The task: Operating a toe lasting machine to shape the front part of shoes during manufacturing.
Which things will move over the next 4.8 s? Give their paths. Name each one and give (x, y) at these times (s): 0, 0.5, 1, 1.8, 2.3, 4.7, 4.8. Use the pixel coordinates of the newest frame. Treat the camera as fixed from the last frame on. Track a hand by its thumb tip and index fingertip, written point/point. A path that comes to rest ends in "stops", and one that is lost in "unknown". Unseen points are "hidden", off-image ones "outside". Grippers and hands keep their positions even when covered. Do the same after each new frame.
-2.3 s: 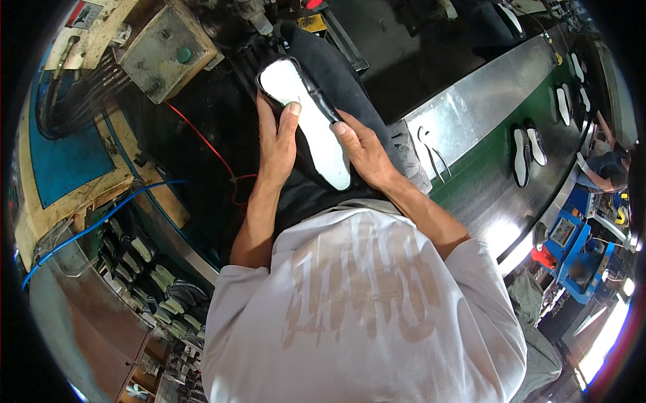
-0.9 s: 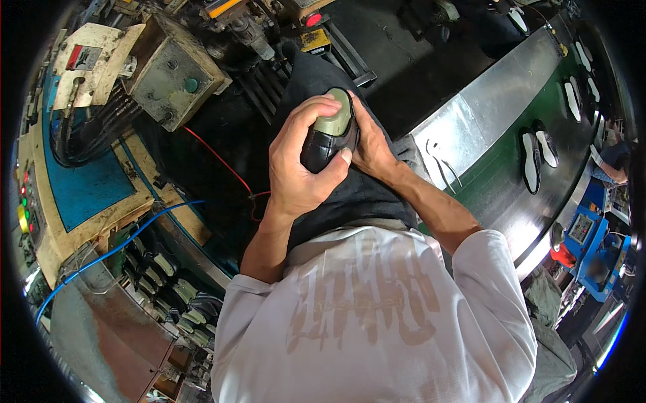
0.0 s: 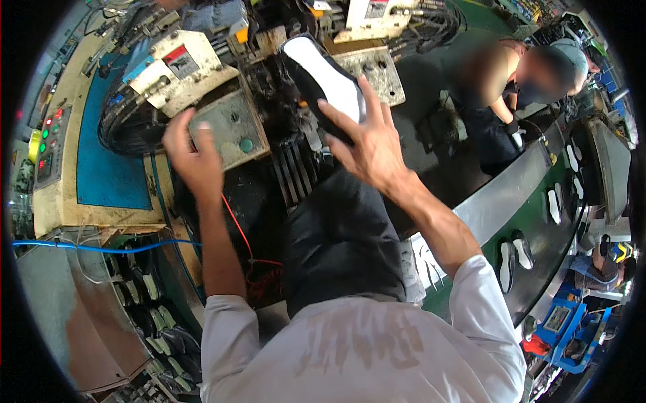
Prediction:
black shoe with white insole: (323, 86) (307, 50) (294, 42) (288, 51) (280, 31) (267, 13) (267, 13)
left hand: (206, 124)/(194, 110) (156, 122)/(150, 111) (154, 125)/(149, 117) (156, 122)/(152, 116) (152, 124)/(150, 119) (335, 183)/(340, 177) (339, 183)/(344, 177)
right hand: (335, 142)/(324, 107) (312, 91)/(310, 62) (297, 95)/(291, 65) (285, 113)/(279, 74) (274, 86)/(269, 50) (480, 272)/(496, 277) (476, 269)/(491, 277)

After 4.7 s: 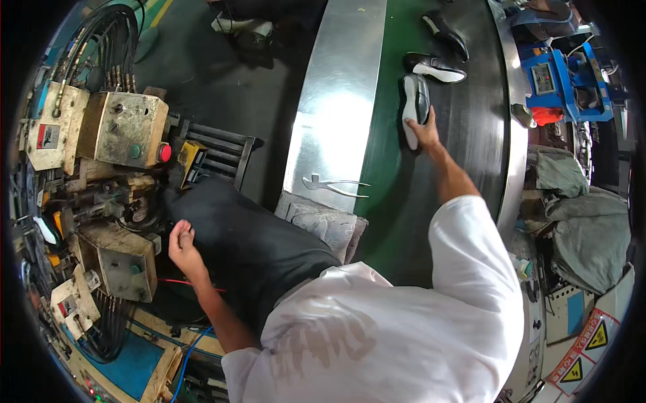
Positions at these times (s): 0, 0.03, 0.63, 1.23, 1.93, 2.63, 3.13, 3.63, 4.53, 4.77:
black shoe with white insole: (44, 230) (44, 230) (44, 230) (44, 230) (44, 230) (44, 230) (87, 283) (165, 323) (149, 311) (130, 300)
black shoe with white insole: (415, 111) (407, 112) (220, 240) (174, 312) (162, 310) (145, 249) (55, 246) (62, 247) (41, 236) (42, 236)
left hand: (182, 233)/(181, 223) (183, 231)/(182, 220) (200, 188)/(187, 166) (153, 295)/(145, 269) (172, 295)/(138, 273) (92, 257)/(95, 248) (92, 294)/(83, 271) (169, 326)/(167, 305) (165, 312)/(162, 292) (148, 302)/(142, 284)
right hand: (406, 120)/(430, 106) (397, 122)/(425, 110) (271, 229)/(271, 170) (220, 302)/(192, 253) (224, 284)/(185, 245) (224, 245)/(187, 237) (100, 240)/(71, 245) (99, 247)/(77, 254) (61, 240)/(48, 237) (58, 243)/(43, 238)

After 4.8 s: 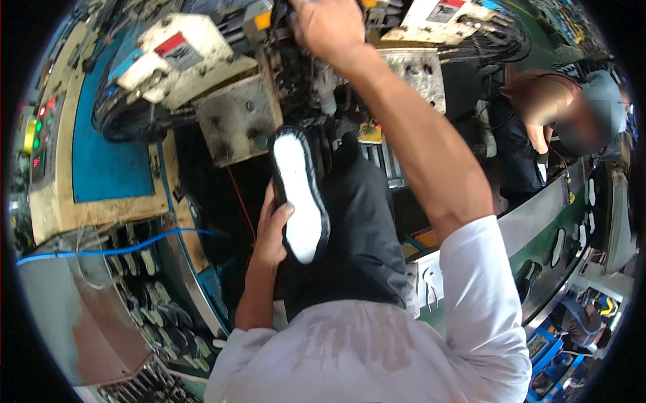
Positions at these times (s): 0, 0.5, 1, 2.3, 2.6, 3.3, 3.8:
black shoe with white insole: (299, 196) (307, 214) (273, 274) hidden hidden hidden hidden
black shoe with white insole: outside outside (317, 2) stops
black shoe with white insole: (506, 300) (506, 300) (506, 300) (506, 300) (506, 300) (506, 300) (489, 306)
left hand: (290, 208)/(285, 177) (307, 233)/(274, 190) (282, 300)/(241, 264) (308, 393)/(303, 391) (207, 399)/(200, 395) (434, 276)/(444, 274) (391, 247)/(400, 244)
right hand: (292, 23)/outside (287, 205)/(305, 169) (269, 269)/(266, 237) (321, 205)/(317, 200) (336, 215)/(330, 207) (480, 319)/(498, 310) (478, 301)/(492, 300)

